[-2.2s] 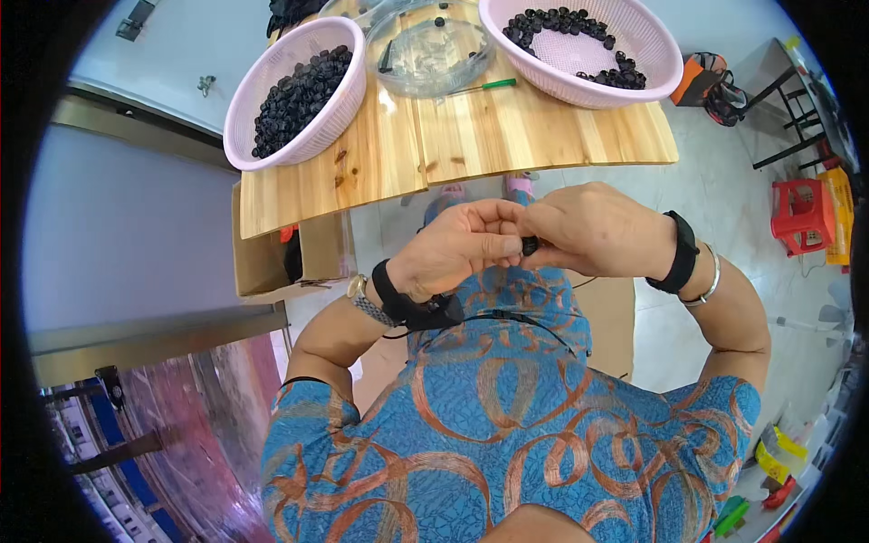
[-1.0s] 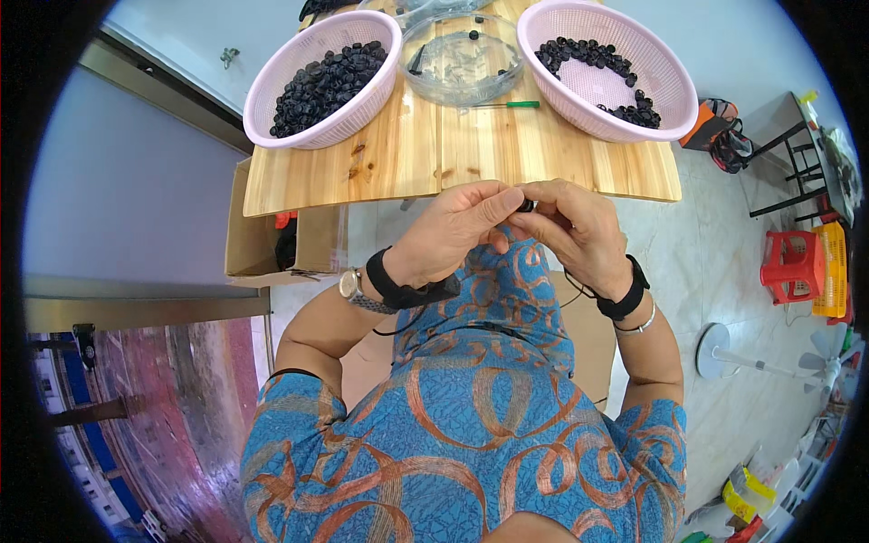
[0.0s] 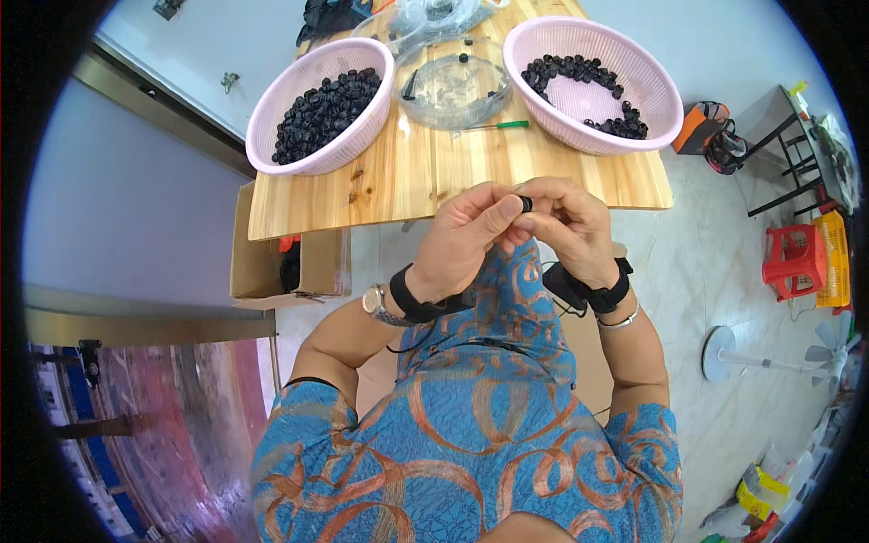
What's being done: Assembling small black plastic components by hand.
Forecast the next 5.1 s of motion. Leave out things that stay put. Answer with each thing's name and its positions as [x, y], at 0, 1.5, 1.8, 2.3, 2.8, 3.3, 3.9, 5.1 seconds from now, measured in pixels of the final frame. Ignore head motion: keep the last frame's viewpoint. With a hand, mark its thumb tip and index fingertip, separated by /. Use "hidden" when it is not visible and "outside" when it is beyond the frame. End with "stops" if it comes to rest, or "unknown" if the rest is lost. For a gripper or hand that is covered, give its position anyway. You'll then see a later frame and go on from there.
small black plastic cap: [523, 204] [432, 189] [404, 181] [399, 180] [403, 178] [416, 186] [425, 160] [437, 192]
small black plastic base piece: [528, 204] hidden hidden hidden hidden hidden hidden [444, 188]
green-handled screwdriver: [501, 125] [501, 125] [498, 128] [493, 134] [453, 192] [434, 190] [453, 189] [494, 145]
left hand: [505, 201]/[528, 210] [422, 194]/[432, 179] [385, 182]/[412, 170] [380, 179]/[410, 168] [385, 174]/[417, 165] [397, 178]/[434, 178] [403, 163]/[435, 149] [443, 197]/[447, 172]
right hand: [523, 220]/[518, 190] [483, 156]/[482, 139] [502, 142]/[496, 129] [512, 134]/[510, 125] [464, 203]/[455, 187] [477, 210]/[456, 190] [457, 193]/[451, 173] [457, 180]/[455, 173]

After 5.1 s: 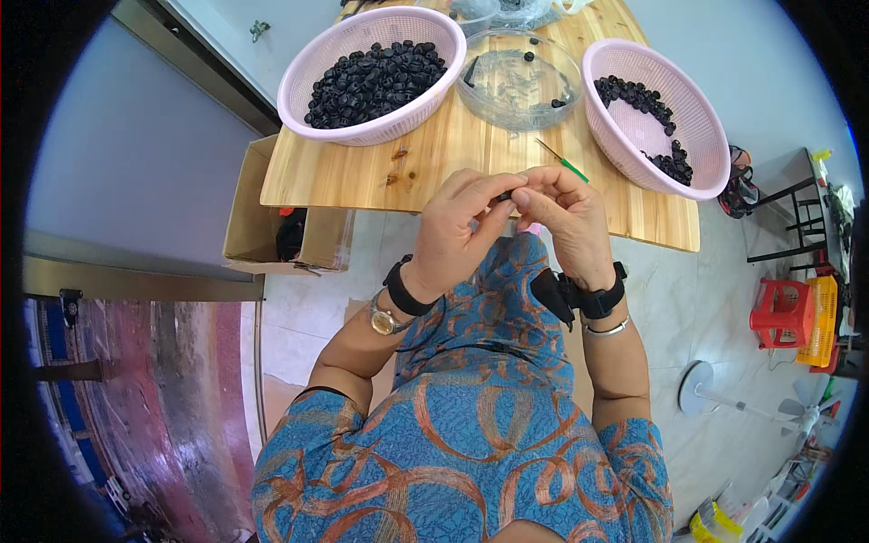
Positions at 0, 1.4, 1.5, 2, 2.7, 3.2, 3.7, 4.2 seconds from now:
small black plastic cap: [500, 198] [509, 219] [508, 217] [507, 216] [547, 220] [547, 224] [540, 222] [521, 208]
small black plastic base piece: [508, 195] [538, 219] [538, 219] [537, 222] [578, 220] [574, 229] [575, 235] [551, 235]
left hand: [504, 205]/[514, 180] [517, 229]/[524, 216] [516, 230]/[523, 216] [519, 230]/[524, 214] [555, 234]/[565, 208] [553, 235]/[562, 222] [543, 239]/[547, 207] [510, 218]/[520, 193]
right hand: [526, 191]/[521, 182] [544, 233]/[545, 205] [543, 236]/[545, 204] [543, 238]/[543, 209] [596, 223]/[573, 221] [578, 238]/[567, 219] [576, 246]/[578, 228] [549, 248]/[559, 231]

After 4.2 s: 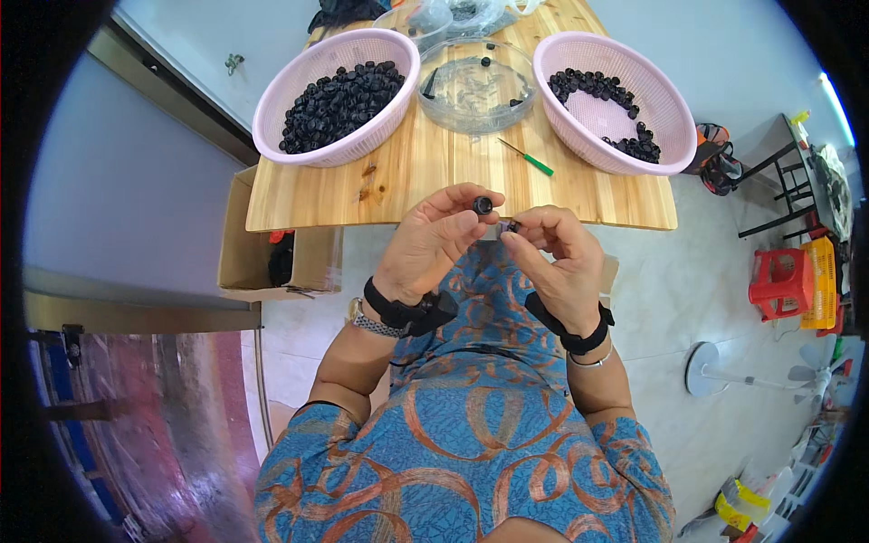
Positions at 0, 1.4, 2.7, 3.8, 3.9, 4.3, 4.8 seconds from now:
small black plastic cap: [482, 205] [500, 211] [512, 224] [504, 246] [506, 232] [490, 215] [474, 196]
small black plastic base piece: [512, 227] [514, 219] [519, 229] [510, 244] [510, 231] [495, 213] hidden
left hand: [472, 216]/[480, 191] [481, 212]/[496, 195] [497, 228]/[506, 208] [489, 241]/[497, 239] [487, 231]/[497, 228] [467, 208]/[482, 203] [457, 195]/[472, 187]
right hand: [512, 239]/[520, 222] [514, 233]/[530, 217] [520, 244]/[535, 231] [511, 268]/[529, 243] [508, 260]/[522, 234] [499, 232]/[501, 216] [489, 203]/[487, 198]

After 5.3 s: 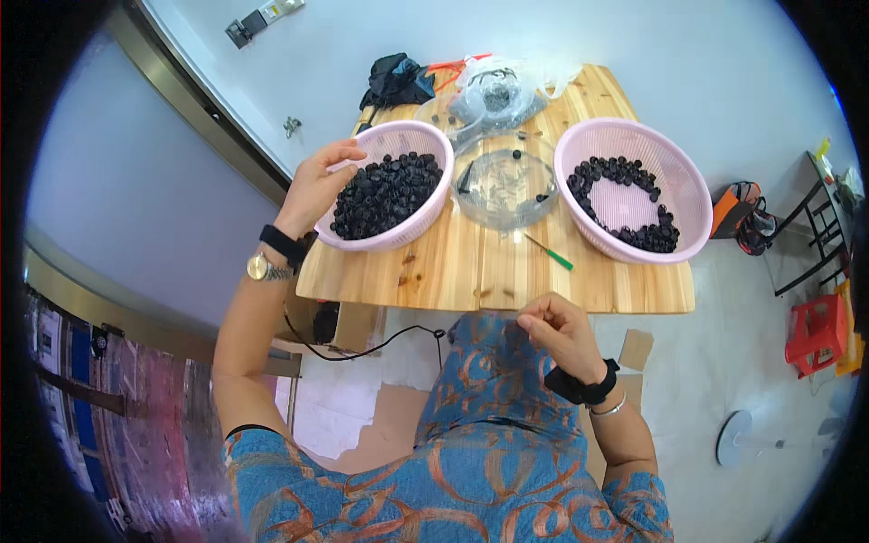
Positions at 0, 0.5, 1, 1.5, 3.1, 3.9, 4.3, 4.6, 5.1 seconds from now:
small black plastic cap: hidden hidden hidden hidden hidden [468, 111] [466, 121] [443, 196] [470, 278]
left hand: [352, 162]/[360, 150] [449, 123]/[446, 120] [442, 137]/[444, 140] [448, 144]/[449, 136] [461, 140]/[457, 137] [465, 117]/[471, 111] [464, 131]/[472, 117] [430, 199]/[446, 189] [458, 282]/[473, 270]
right hand: [524, 321]/[525, 319] [545, 326]/[547, 322] [559, 315]/[561, 314] [559, 313]/[562, 314] [629, 295]/[636, 291] [583, 186]/[582, 183] [582, 193]/[579, 189] [597, 183]/[592, 182] [489, 193]/[488, 188]

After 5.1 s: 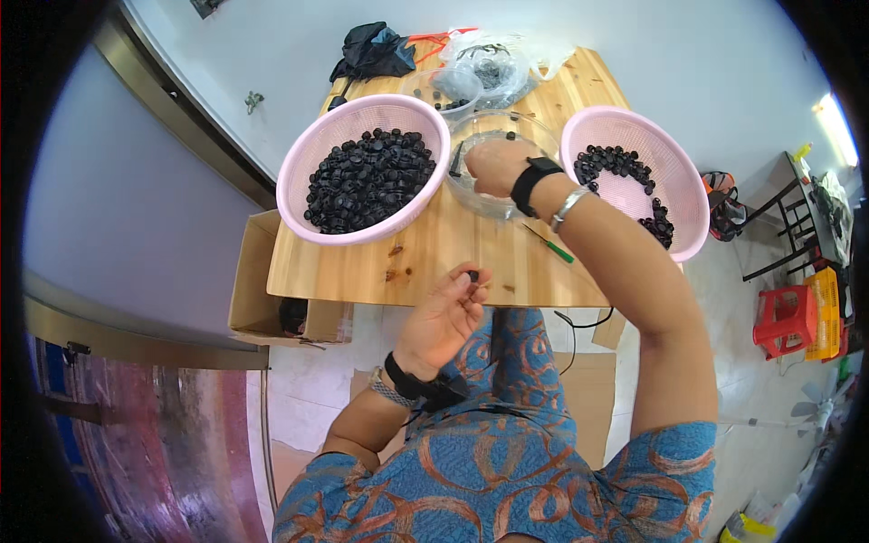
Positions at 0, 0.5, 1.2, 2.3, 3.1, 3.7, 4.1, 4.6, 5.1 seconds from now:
small black plastic cap: [472, 276] [451, 288] [457, 263] [500, 169] hidden hidden hidden [489, 170] [448, 270]
left hand: [460, 280]/[474, 266] [439, 292]/[452, 281] [444, 270]/[451, 256] [487, 168]/[494, 168] [508, 159]/[504, 153] [507, 157]/[511, 157] [491, 141]/[495, 134] [480, 173]/[486, 163] [439, 274]/[443, 260]
right hand: [485, 178]/[482, 173] [484, 180]/[486, 177] [496, 166]/[496, 163] [500, 155]/[493, 154] [511, 151]/[509, 146] [527, 149]/[526, 145] [521, 140]/[521, 139] [546, 231]/[549, 227] [499, 344]/[499, 333]

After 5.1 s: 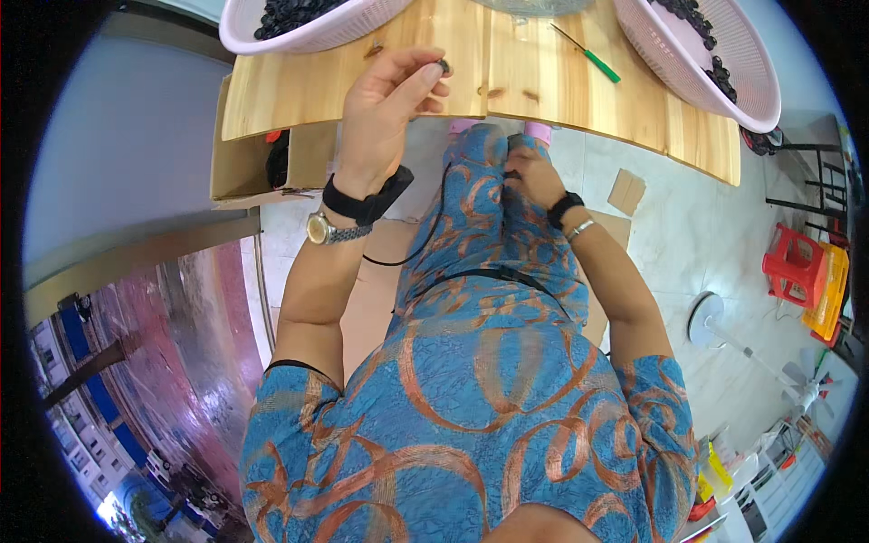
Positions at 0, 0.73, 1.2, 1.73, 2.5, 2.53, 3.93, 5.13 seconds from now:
small black plastic cap: [443, 67] [433, 152] [442, 163] [439, 139] [407, 115] [404, 111] [529, 81] [553, 113]
left hand: [430, 71]/[436, 56] [423, 158]/[427, 143] [433, 169]/[436, 150] [429, 150]/[429, 124] [399, 129]/[408, 109] [396, 125]/[405, 104] [511, 90]/[523, 67] [532, 118]/[540, 101]
right hand: [509, 181]/[509, 168] [534, 156]/[530, 147] [516, 213]/[508, 206] [531, 210]/[522, 197] outside outside [563, 63]/[549, 52] [566, 128]/[570, 117]

